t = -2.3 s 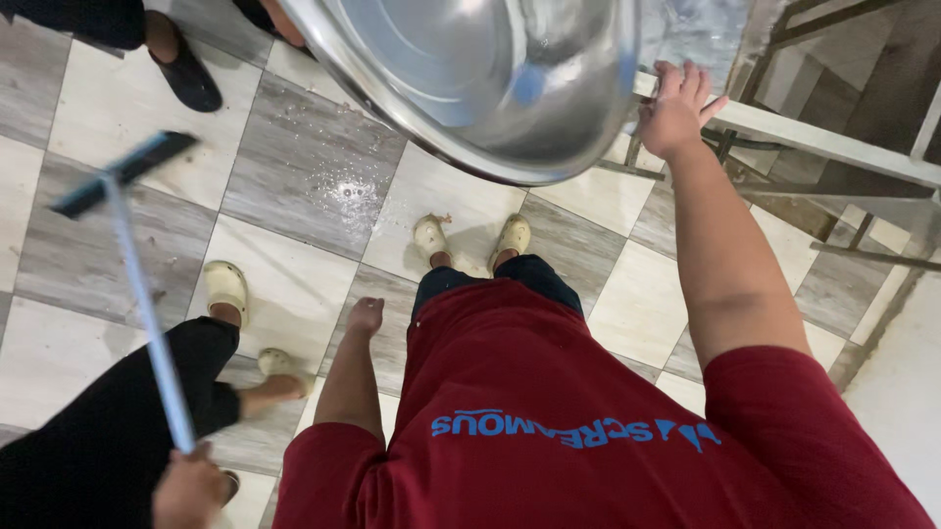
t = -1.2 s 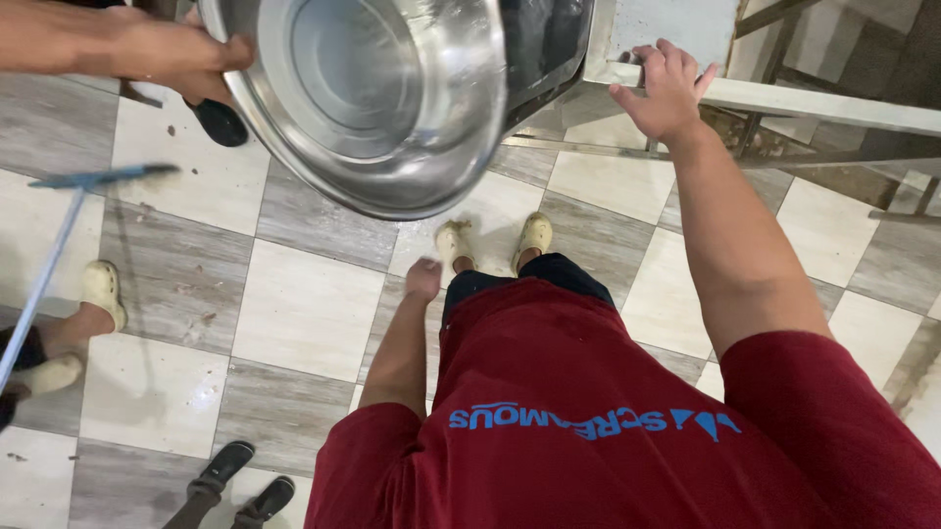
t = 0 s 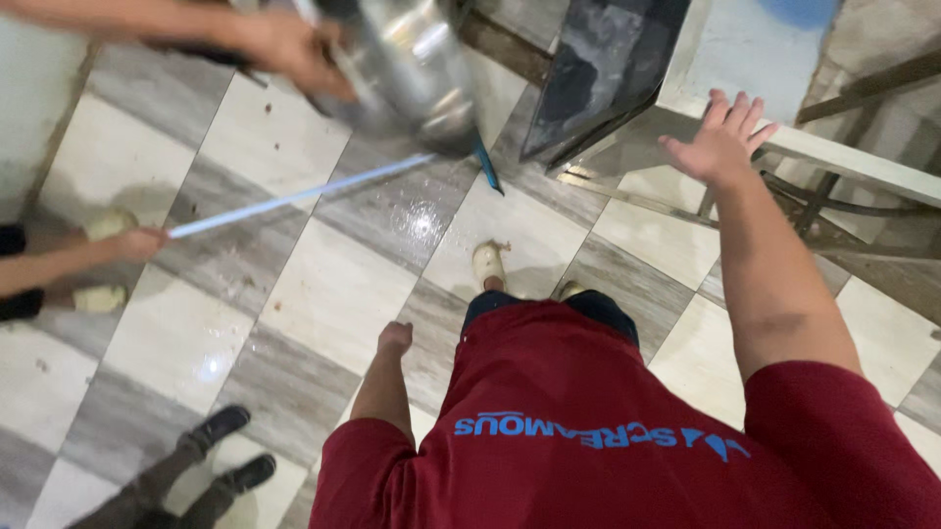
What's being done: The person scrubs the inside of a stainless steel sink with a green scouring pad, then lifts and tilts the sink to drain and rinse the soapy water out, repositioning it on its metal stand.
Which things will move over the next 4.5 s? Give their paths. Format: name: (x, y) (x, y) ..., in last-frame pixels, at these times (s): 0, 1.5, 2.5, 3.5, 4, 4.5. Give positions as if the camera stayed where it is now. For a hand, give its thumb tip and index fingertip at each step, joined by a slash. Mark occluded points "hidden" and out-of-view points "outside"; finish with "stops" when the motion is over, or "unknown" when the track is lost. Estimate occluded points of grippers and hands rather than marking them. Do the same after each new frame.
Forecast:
stainless steel sink on metal legs: (720, 51) (720, 51) (720, 51) (749, 10) (761, 14) (762, 14)
left hand: (417, 314)/(408, 323) (524, 316)/(508, 306) (651, 19)/(670, 51) (690, 67)/(720, 88) (683, 86)/(717, 103) (658, 65)/(657, 80)
right hand: (659, 141)/(719, 88) (682, 320)/(679, 311) (797, 84)/(779, 97) (804, 104)/(772, 103) (818, 99)/(813, 92) (832, 207)/(831, 224)

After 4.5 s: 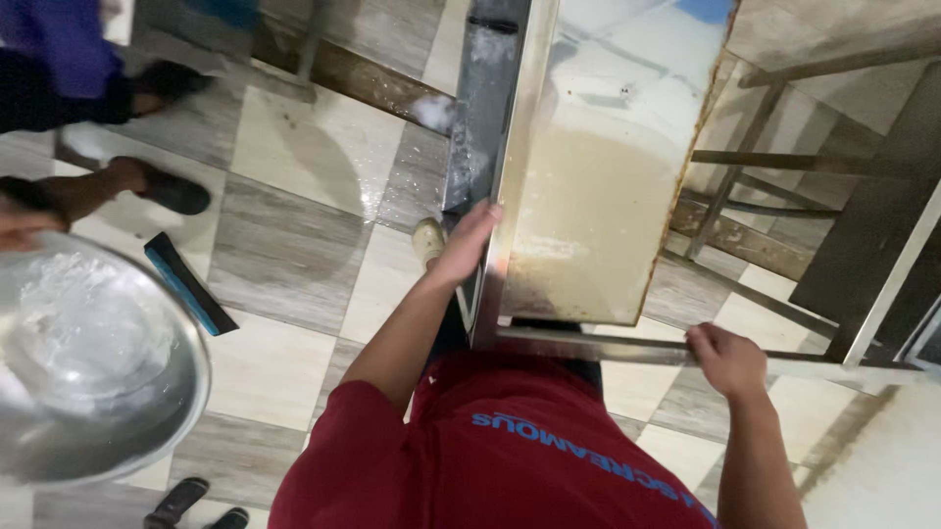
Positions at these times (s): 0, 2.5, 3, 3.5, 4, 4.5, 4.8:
stainless steel sink on metal legs: (603, 162) (530, 267) (486, 264) (489, 259) (507, 257) (508, 246) (514, 242)
left hand: (504, 212)/(513, 205) (429, 231)/(404, 229) (380, 233)/(349, 235) (400, 227)/(369, 231) (415, 223)/(382, 231) (424, 240)/(386, 252) (420, 239)/(381, 255)
right hand: (693, 322)/(697, 327) (623, 322)/(667, 302) (578, 347)/(622, 325) (665, 340)/(701, 317) (671, 331)/(703, 303) (836, 351)/(827, 325) (837, 320)/(819, 291)

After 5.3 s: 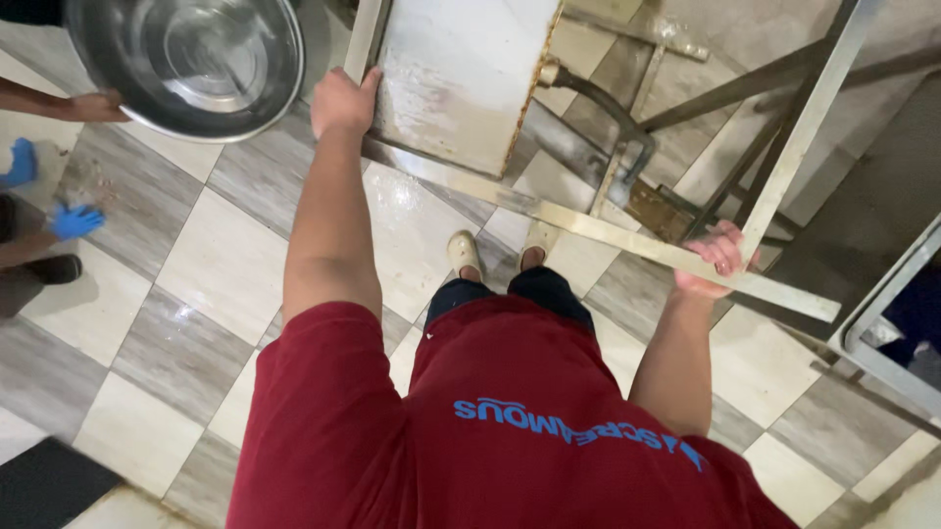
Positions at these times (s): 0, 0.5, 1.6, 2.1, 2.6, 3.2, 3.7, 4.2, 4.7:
stainless steel sink on metal legs: (470, 81) (447, 103) (408, 113) (398, 118) (389, 132) (391, 133) (395, 130) (395, 128) (404, 119)
left hand: (378, 72)/(345, 84) (362, 105)/(332, 113) (333, 121)/(312, 135) (322, 113)/(299, 128) (315, 122)/(288, 135) (317, 126)/(295, 146) (324, 125)/(300, 141) stops
right hand: (767, 247)/(744, 244) (760, 308)/(738, 294) (736, 351)/(713, 323) (723, 349)/(697, 324) (718, 353)/(688, 330) (711, 348)/(683, 329) (713, 336)/(688, 313) (709, 335)/(685, 315) (715, 331)/(691, 308)

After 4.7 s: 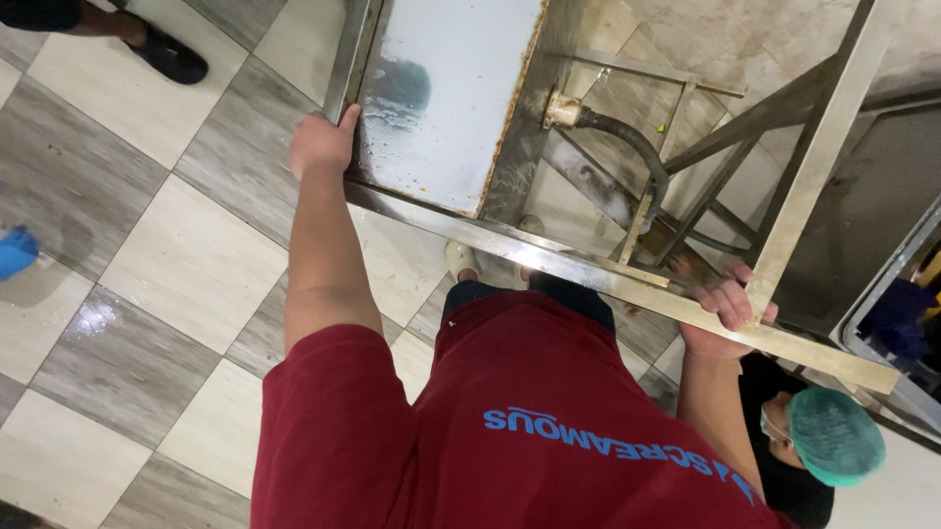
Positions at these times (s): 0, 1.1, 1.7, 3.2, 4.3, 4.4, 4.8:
stainless steel sink on metal legs: (463, 103) (472, 74) (473, 80) (468, 118) (461, 149) (459, 144) (463, 139)
left hand: (357, 109)/(324, 128) (366, 103)/(333, 122) (368, 104)/(337, 122) (371, 101)/(341, 101) (369, 106)/(333, 106) stops
right hand: (775, 309)/(749, 289) (766, 297)/(741, 281) (771, 293)/(749, 283) (767, 285)/(763, 287) stops

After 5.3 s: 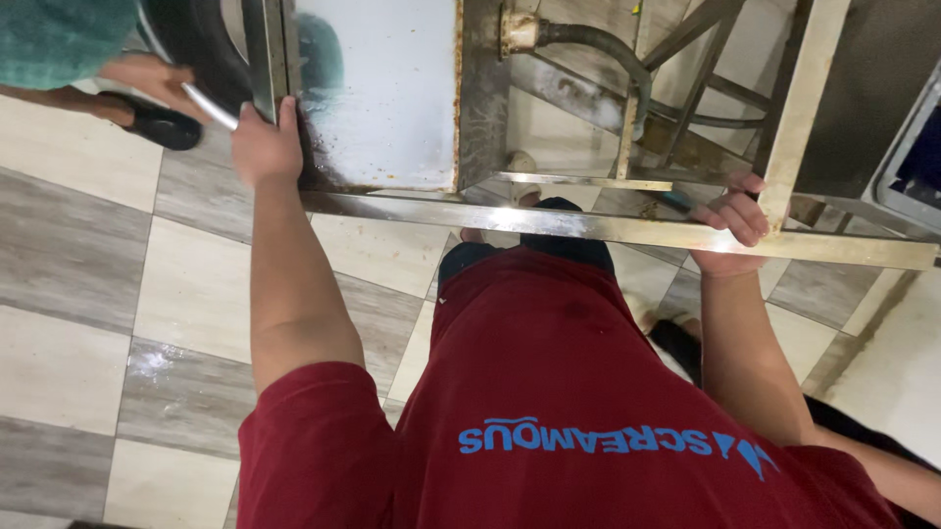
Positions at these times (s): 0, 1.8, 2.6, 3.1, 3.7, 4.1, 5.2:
stainless steel sink on metal legs: (394, 91) (413, 122) (400, 67) (434, 51) (470, 42) (477, 51) (469, 38)
left hand: (291, 99)/(264, 116) (303, 95)/(286, 112) (301, 84)/(278, 116) (341, 89)/(301, 94) (360, 65)/(319, 83) (377, 72)/(322, 69) (415, 150)/(410, 183)
right hand: (762, 191)/(761, 196) (792, 187)/(795, 185) (785, 178)/(788, 184) (813, 178)/(817, 188) (788, 205)/(792, 211) (759, 222)/(761, 224) (484, 77)/(528, 40)

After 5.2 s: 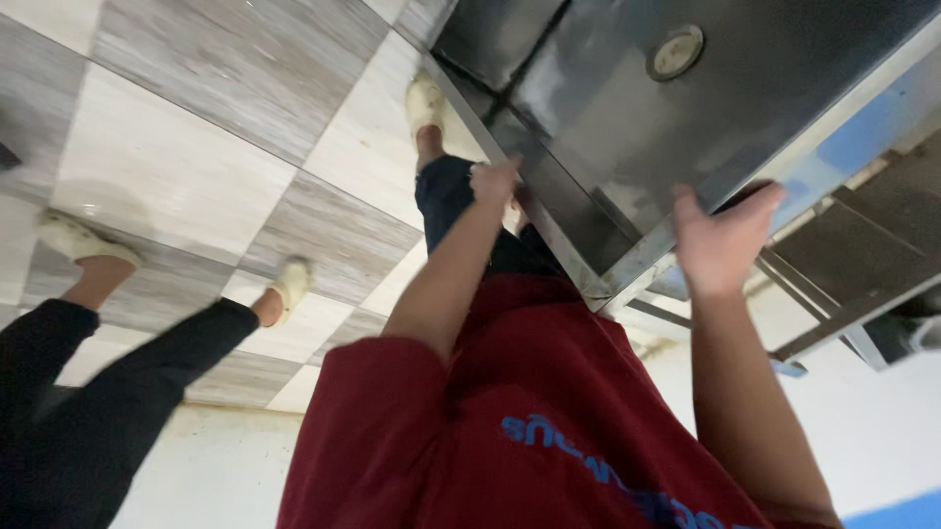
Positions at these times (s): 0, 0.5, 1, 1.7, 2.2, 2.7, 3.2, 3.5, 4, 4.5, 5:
stainless steel sink on metal legs: (662, 96) (670, 67) (658, 71) (683, 45) (744, 48) (759, 43) (781, 92) (772, 83) (755, 55) (807, 26) (831, 35)
left hand: (526, 146)/(498, 166) (514, 105)/(505, 121) (495, 101)/(523, 119) (519, 81)/(534, 111) (578, 141)/(583, 149) (436, 66)/(450, 68) (548, 158)/(539, 147) (563, 142)/(544, 122) (585, 152)/(563, 131) (639, 163)/(629, 155) (665, 146)/(644, 133)
right hand: (683, 190)/(744, 186) (751, 142)/(835, 135) (791, 142)/(870, 126) (802, 72)/(884, 72) outside outside (937, 291)/outside (881, 251)/(891, 255) (814, 203)/(818, 198) (869, 190)/(885, 190) (880, 181)/(894, 182)

